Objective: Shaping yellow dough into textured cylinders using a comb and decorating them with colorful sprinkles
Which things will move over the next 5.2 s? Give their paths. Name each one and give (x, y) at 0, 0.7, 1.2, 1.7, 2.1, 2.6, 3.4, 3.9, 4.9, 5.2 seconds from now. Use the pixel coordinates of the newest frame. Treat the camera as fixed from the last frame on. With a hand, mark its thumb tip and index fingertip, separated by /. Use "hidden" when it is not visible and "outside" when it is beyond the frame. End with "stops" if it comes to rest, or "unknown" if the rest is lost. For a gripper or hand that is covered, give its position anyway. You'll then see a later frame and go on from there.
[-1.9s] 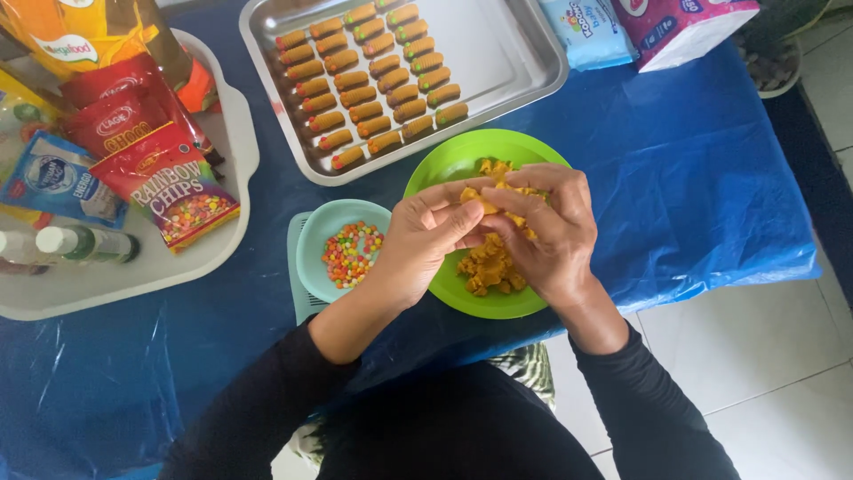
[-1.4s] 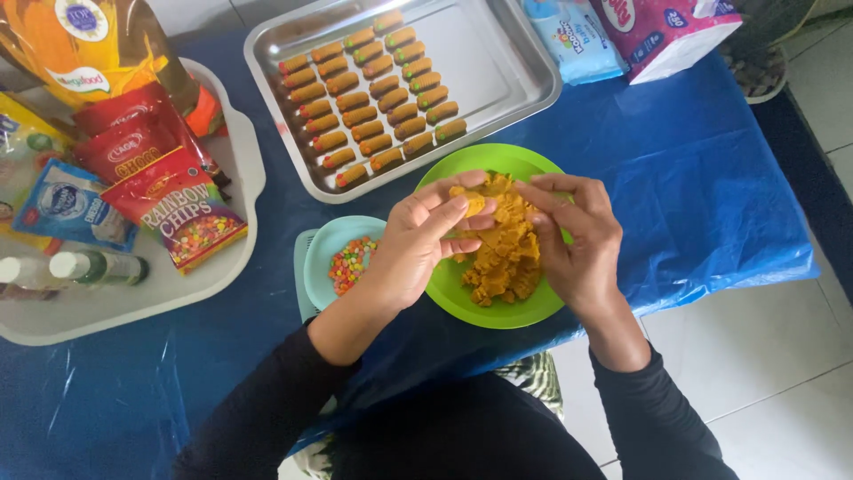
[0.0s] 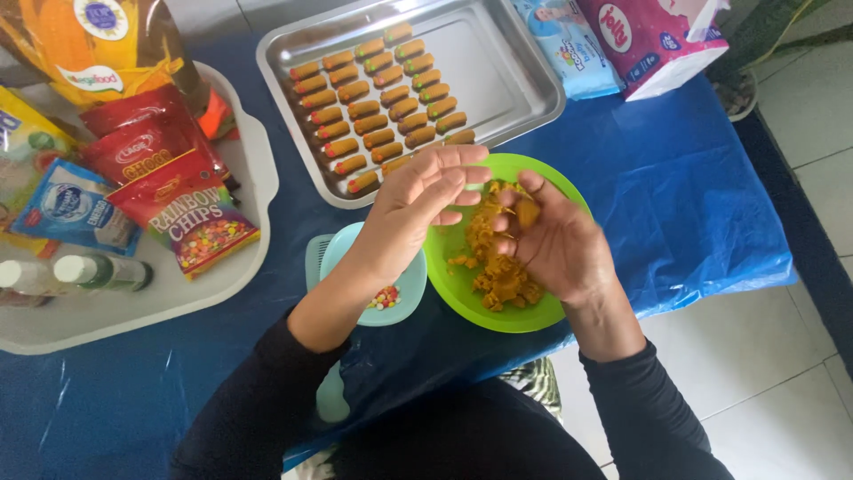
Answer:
small piece of yellow dough: (526, 211) (531, 241) (500, 189) (408, 202) (405, 198) hidden hidden hidden hidden hidden
left hand: (463, 177)/(482, 154) (449, 172)/(478, 153) (422, 159)/(467, 142) (378, 151)/(442, 137) (369, 142)/(436, 154) (399, 169)/(474, 128) (394, 162)/(484, 111) (365, 165)/(456, 69) (399, 175)/(480, 87) (393, 204)/(443, 111)
right hand: (553, 198)/(522, 178) (519, 204)/(522, 159) (600, 199)/(496, 156) (413, 317)/(403, 213) (515, 259)/(507, 154) (400, 342)/(341, 160) (447, 371)/(346, 250) (490, 351)/(411, 187) (473, 339)/(398, 185) (482, 375)/(395, 224)

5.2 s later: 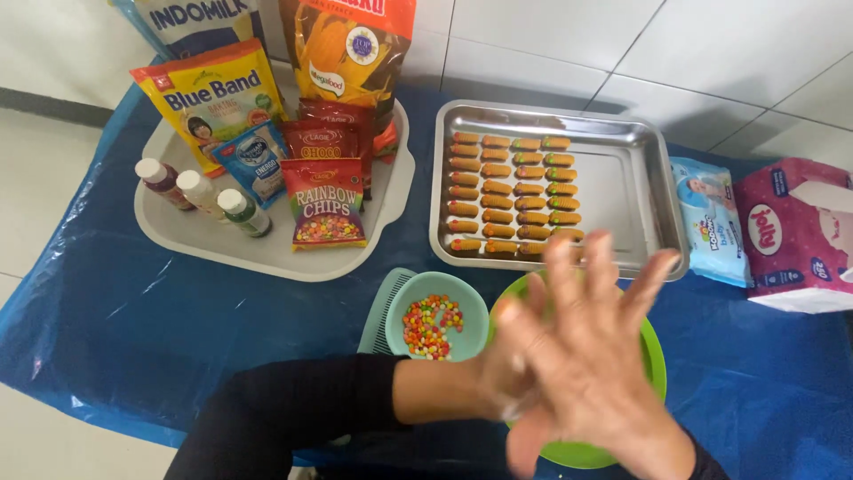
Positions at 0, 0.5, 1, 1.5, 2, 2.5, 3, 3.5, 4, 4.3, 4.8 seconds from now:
small piece of yellow dough: hidden hidden (536, 336) (537, 335) (538, 334) (539, 332) hidden hidden hidden hidden (521, 327)
left hand: (506, 282)/(585, 229) outside/(607, 377) (515, 246)/(604, 281) (412, 256)/(501, 202) outside/(427, 354) (497, 247)/(598, 257) (434, 244)/(533, 214) (506, 246)/(599, 297) (513, 257)/(589, 252) (507, 250)/(596, 258) (497, 234)/(594, 252)
right hand: outside/(507, 301) (494, 458)/(508, 277) (588, 369)/(600, 187) (515, 429)/(524, 241) (491, 459)/(471, 278) (509, 382)/(537, 213) (499, 359)/(518, 202) (509, 337)/(566, 186) (503, 332)/(529, 195) (490, 332)/(534, 196) (572, 292)/(643, 152)

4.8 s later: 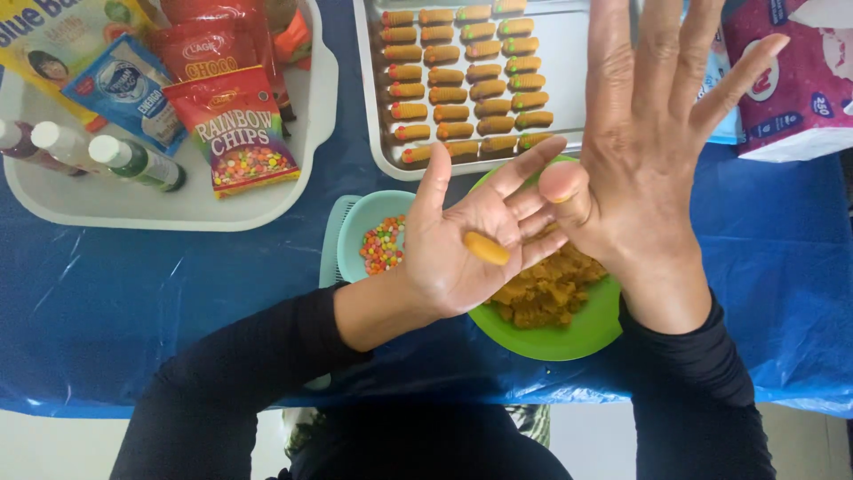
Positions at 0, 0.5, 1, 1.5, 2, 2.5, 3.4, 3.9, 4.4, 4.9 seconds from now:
small piece of yellow dough: (485, 248) (505, 232) (483, 203) (770, 114) outside outside (528, 204) (527, 215) (526, 226) (525, 238)
pale teal plastic comb: (329, 277) (329, 277) (329, 277) (329, 277) (329, 277) (245, 333) (535, 223) (507, 231) (504, 227) (522, 254)
left hand: (439, 142)/(562, 142) (472, 162)/(564, 172) (464, 141)/(523, 105) (372, 253)/(392, 198) (356, 287)/(316, 220) (263, 311)/(263, 273) (506, 183)/(526, 168) (504, 197)/(537, 185) (476, 195)/(546, 187) (490, 205)/(550, 197)
right hand: (526, 200)/outside (467, 223)/(534, 24) (491, 219)/(502, 183) (692, 129)/(794, 89) (848, 134)/(851, 70) outside (530, 205)/(531, 190) (498, 198)/(498, 130) (478, 233)/(510, 116) (516, 199)/(535, 101)

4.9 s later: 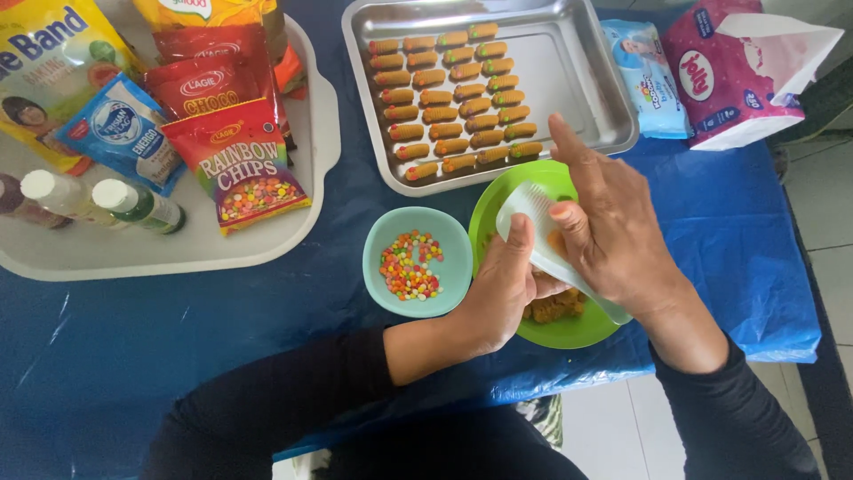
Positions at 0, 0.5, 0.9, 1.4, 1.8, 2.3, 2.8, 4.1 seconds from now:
small piece of yellow dough: (558, 244) (557, 225) (548, 215) (572, 233) (562, 274) (596, 266) (521, 270) (397, 277)
pale teal plastic comb: (554, 259) (567, 248) (548, 240) (571, 264) (526, 313) (333, 341) stops
left hand: (519, 217)/(564, 205) (500, 199)/(546, 179) (491, 200)/(535, 181) (519, 229)/(547, 204) (485, 284)/(498, 259) (323, 287)/(301, 260) (379, 333)/(361, 254) (350, 229)/(433, 218)
right hand: (559, 210)/(557, 121) (608, 174)/(579, 114) (557, 237)/(553, 213) (569, 261)/(582, 218) (562, 291)/(559, 253) (596, 276)/(595, 255) (521, 288)/(518, 249) (393, 257)/(390, 249)

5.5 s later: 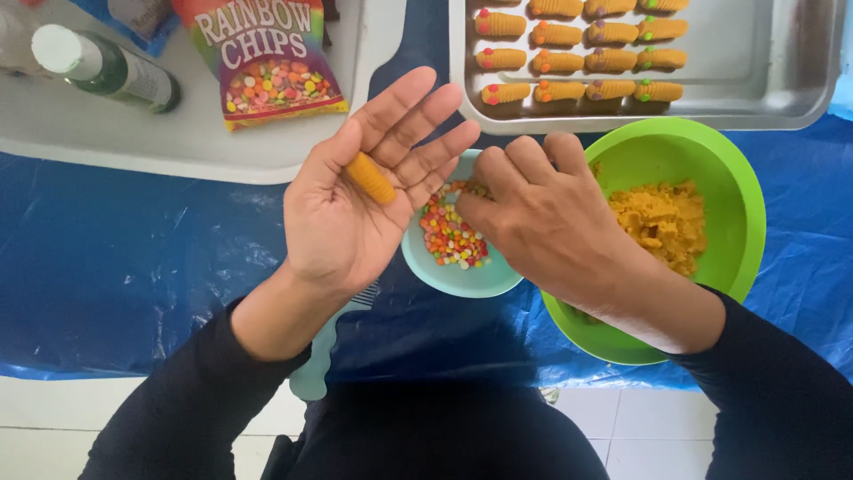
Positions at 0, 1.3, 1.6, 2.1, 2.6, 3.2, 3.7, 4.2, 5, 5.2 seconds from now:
small piece of yellow dough: (369, 177) (370, 179) (373, 181) (421, 220) (459, 260) (449, 254) (448, 251) (437, 241) (377, 189) (379, 191)
green sprinkle: hidden hidden hidden hidden (479, 245) (465, 240) (452, 237) (439, 229) (375, 174) (376, 175)
left hand: (354, 127)/(424, 79) (353, 127)/(425, 81) (354, 126)/(425, 80) (412, 160)/(500, 134) (471, 207)/(544, 191) (460, 198)/(532, 182) (460, 204)/(531, 173) (430, 179)/(518, 149) (363, 150)/(435, 78) (366, 153)/(437, 82)
right hand: (478, 185)/(486, 213) (525, 252)/(510, 257) (520, 278)/(514, 277) (521, 261)/(532, 265) (486, 241)/(488, 245) (473, 266)/(460, 232) (475, 271)/(462, 234) (484, 269)/(485, 224) (458, 185)/(446, 210) (462, 195)/(477, 216)

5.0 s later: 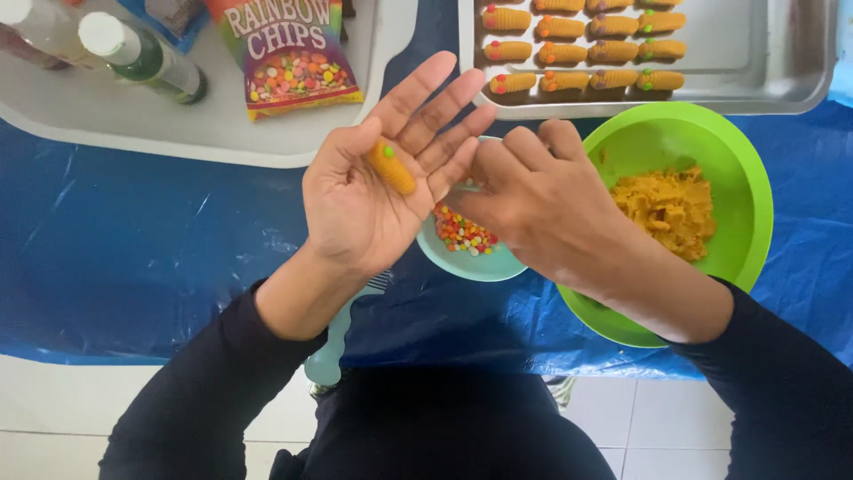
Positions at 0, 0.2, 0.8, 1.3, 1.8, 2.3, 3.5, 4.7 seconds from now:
small piece of yellow dough: (391, 167) (392, 168) (388, 166) (389, 169) (394, 172) (396, 172) (451, 227) (445, 250)
green sprinkle: (388, 152) (389, 153) (383, 151) (385, 155) (391, 157) (394, 157) hidden (439, 242)
left hand: (378, 125)/(444, 64) (381, 128)/(445, 67) (373, 131)/(442, 62) (366, 125)/(442, 65) (370, 128)/(449, 66) (371, 129)/(453, 69) (442, 150)/(524, 166) (418, 218)/(493, 142)
right hand: (466, 165)/(455, 189) (470, 175)/(485, 196) (461, 164)/(453, 188) (470, 171)/(469, 196) (472, 179)/(459, 198) (468, 185)/(449, 194) (455, 178)/(452, 206) (432, 252)/(443, 237)

